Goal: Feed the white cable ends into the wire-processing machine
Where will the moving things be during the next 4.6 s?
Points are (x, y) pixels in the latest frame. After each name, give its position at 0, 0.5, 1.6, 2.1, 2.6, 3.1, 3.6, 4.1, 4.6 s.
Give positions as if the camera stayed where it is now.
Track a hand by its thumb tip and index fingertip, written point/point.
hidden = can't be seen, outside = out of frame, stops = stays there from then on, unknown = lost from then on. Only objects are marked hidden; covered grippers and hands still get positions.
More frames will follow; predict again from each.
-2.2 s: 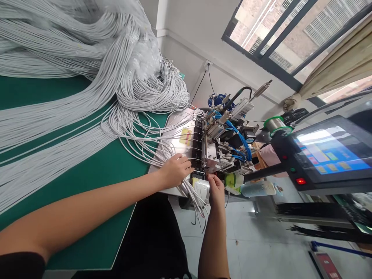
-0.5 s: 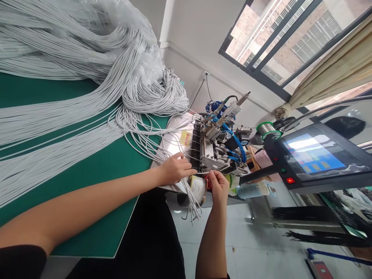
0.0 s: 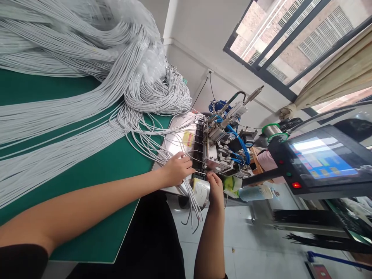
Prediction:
bunch of white cables: (186, 183) (186, 183) (186, 191) (186, 188) (186, 186) stops
white cable: hidden hidden (207, 181) (203, 179) (201, 176) (201, 173) (200, 173) (197, 164) hidden
left hand: (184, 172)/(193, 170) (182, 171)/(188, 171) (195, 185)/(201, 178) (193, 176)/(191, 178) (187, 172)/(190, 174) (187, 172)/(194, 171) (186, 173)/(191, 172) (187, 173)/(190, 167) (189, 175)/(199, 172)
right hand: (208, 173)/(209, 180) (215, 184)/(212, 188) (218, 182)/(215, 183) (216, 177)/(212, 177) (211, 178)/(209, 177) (209, 174)/(208, 179) (208, 173)/(209, 179) (213, 182)/(210, 185) (203, 202)/(201, 198)

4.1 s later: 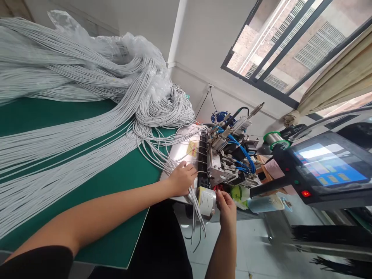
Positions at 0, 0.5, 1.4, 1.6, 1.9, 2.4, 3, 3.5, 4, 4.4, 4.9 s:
bunch of white cables: (191, 191) (192, 193) (196, 212) (195, 212) (194, 211) (194, 198) (192, 197) (191, 194) (191, 194) (191, 194) (195, 201)
white cable: hidden hidden (209, 216) (215, 208) (215, 200) (212, 192) (210, 187) (206, 181) (205, 181) (203, 180) hidden
left hand: (192, 182)/(195, 176) (195, 184)/(205, 180) (200, 200)/(205, 201) (201, 203)/(207, 203) (202, 205)/(207, 201) (199, 186)/(198, 187) (193, 182)/(202, 182) (190, 182)/(199, 180) (190, 182)/(197, 179) (189, 180)/(193, 179) (200, 189)/(213, 189)
right hand: (218, 191)/(216, 194) (210, 210)/(207, 207) (216, 220)/(217, 226) (222, 209)/(222, 212) (226, 197)/(223, 196) (227, 194)/(222, 190) (218, 188)/(216, 187) (213, 183)/(214, 188) (214, 183)/(214, 191) (222, 218)/(223, 213) (213, 212)/(210, 211)

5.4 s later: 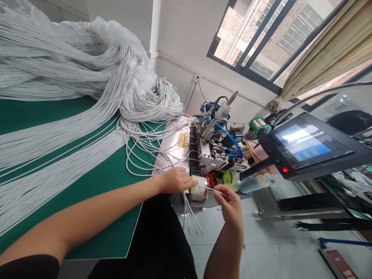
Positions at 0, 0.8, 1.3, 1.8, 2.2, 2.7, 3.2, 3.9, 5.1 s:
bunch of white cables: (184, 195) (185, 188) (184, 182) (184, 183) (184, 182) (190, 193) (189, 191) (185, 186) (184, 182)
white cable: (206, 188) (201, 178) (198, 170) (197, 170) (194, 167) hidden hidden hidden hidden
white cable: hidden hidden hidden hidden hidden hidden (201, 185) (200, 177) (197, 170)
left hand: (192, 183)/(194, 184) (189, 174)/(192, 176) (184, 170)/(192, 169) (183, 170)/(190, 169) (182, 172)/(189, 167) (193, 185)/(195, 184) (193, 186)/(200, 182) (188, 175)/(190, 177) (184, 171)/(193, 170)
right hand: (215, 191)/(214, 188) (213, 178)/(210, 177) (205, 171)/(205, 174) (204, 171)/(204, 176) (209, 178)/(208, 183) (204, 195)/(200, 185) (207, 191)/(203, 188) (212, 179)/(207, 176) (204, 170)/(205, 176)

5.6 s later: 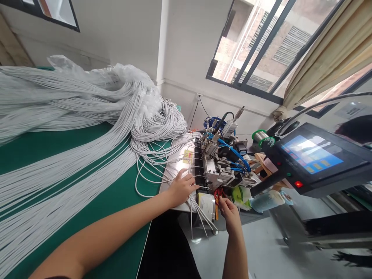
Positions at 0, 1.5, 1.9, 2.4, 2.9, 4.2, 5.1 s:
bunch of white cables: (191, 199) (194, 204) (192, 208) (193, 202) (192, 202) (190, 199) (189, 195)
white cable: hidden (202, 200) (215, 196) (212, 192) (206, 189) (203, 187) (200, 175)
left hand: (190, 190)/(198, 187) (199, 198)/(203, 192) (201, 201)/(208, 194) (196, 191)/(204, 189) (192, 188)/(200, 187) (186, 190)/(196, 186) (192, 186)/(197, 182)
right hand: (219, 198)/(219, 205) (208, 212)/(202, 205) (224, 199)/(221, 196) (225, 195)/(219, 191) (214, 191)/(214, 193) (212, 190)/(212, 197) (204, 216)/(203, 202)

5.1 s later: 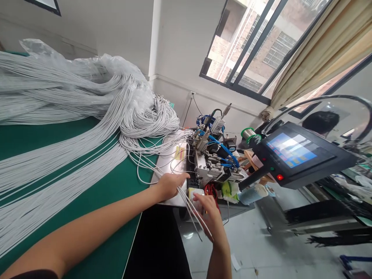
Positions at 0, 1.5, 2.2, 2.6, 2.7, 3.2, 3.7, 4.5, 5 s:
bunch of white cables: (180, 191) (184, 192) (187, 190) (187, 194) (187, 193) (186, 195) (185, 194) (184, 190) hidden
white cable: hidden (195, 189) (198, 184) (198, 187) (198, 186) (197, 183) (196, 184) (191, 173) hidden
white cable: hidden hidden hidden hidden hidden hidden hidden (198, 207) (204, 190)
left hand: (183, 183)/(188, 178) (187, 189)/(193, 183) (189, 185)/(190, 185) (188, 186)/(188, 188) (186, 186)/(190, 186) (182, 187)/(193, 184) (182, 187)/(189, 184) (181, 184)/(190, 179) (187, 191)/(198, 190)
right hand: (194, 211)/(193, 197) (203, 194)/(198, 189) (209, 187)/(205, 185) (208, 186)/(203, 184) (206, 185)/(203, 184) (202, 183)/(203, 188) (202, 184)/(203, 190) (208, 216)/(207, 219) (213, 188)/(211, 192)

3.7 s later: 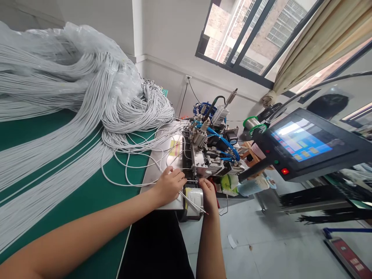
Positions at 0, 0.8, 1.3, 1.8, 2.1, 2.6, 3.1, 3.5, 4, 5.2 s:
white cable: (192, 181) (187, 170) hidden hidden hidden hidden hidden hidden hidden hidden
white cable: hidden (196, 208) (202, 190) (195, 182) (193, 181) (190, 180) hidden hidden hidden hidden
white cable: hidden hidden (191, 214) (192, 204) (192, 203) (191, 202) (193, 206) (195, 201) (195, 190) (192, 181)
left hand: (177, 185)/(185, 182) (177, 183)/(187, 176) (182, 191)/(195, 190) (178, 186)/(190, 182) (179, 186)/(189, 181) (178, 186)/(187, 181) (177, 187)/(187, 181) (182, 186)/(190, 184) (186, 192)/(184, 191) (180, 183)/(187, 181)
right hand: (200, 180)/(200, 186) (207, 217)/(206, 219) (212, 187)/(209, 190) (202, 180)/(201, 185) (199, 180)/(201, 186) (205, 190)/(205, 199) (203, 218)/(206, 220) (207, 210)/(208, 214) (206, 187)/(205, 189) (200, 181)/(201, 187)

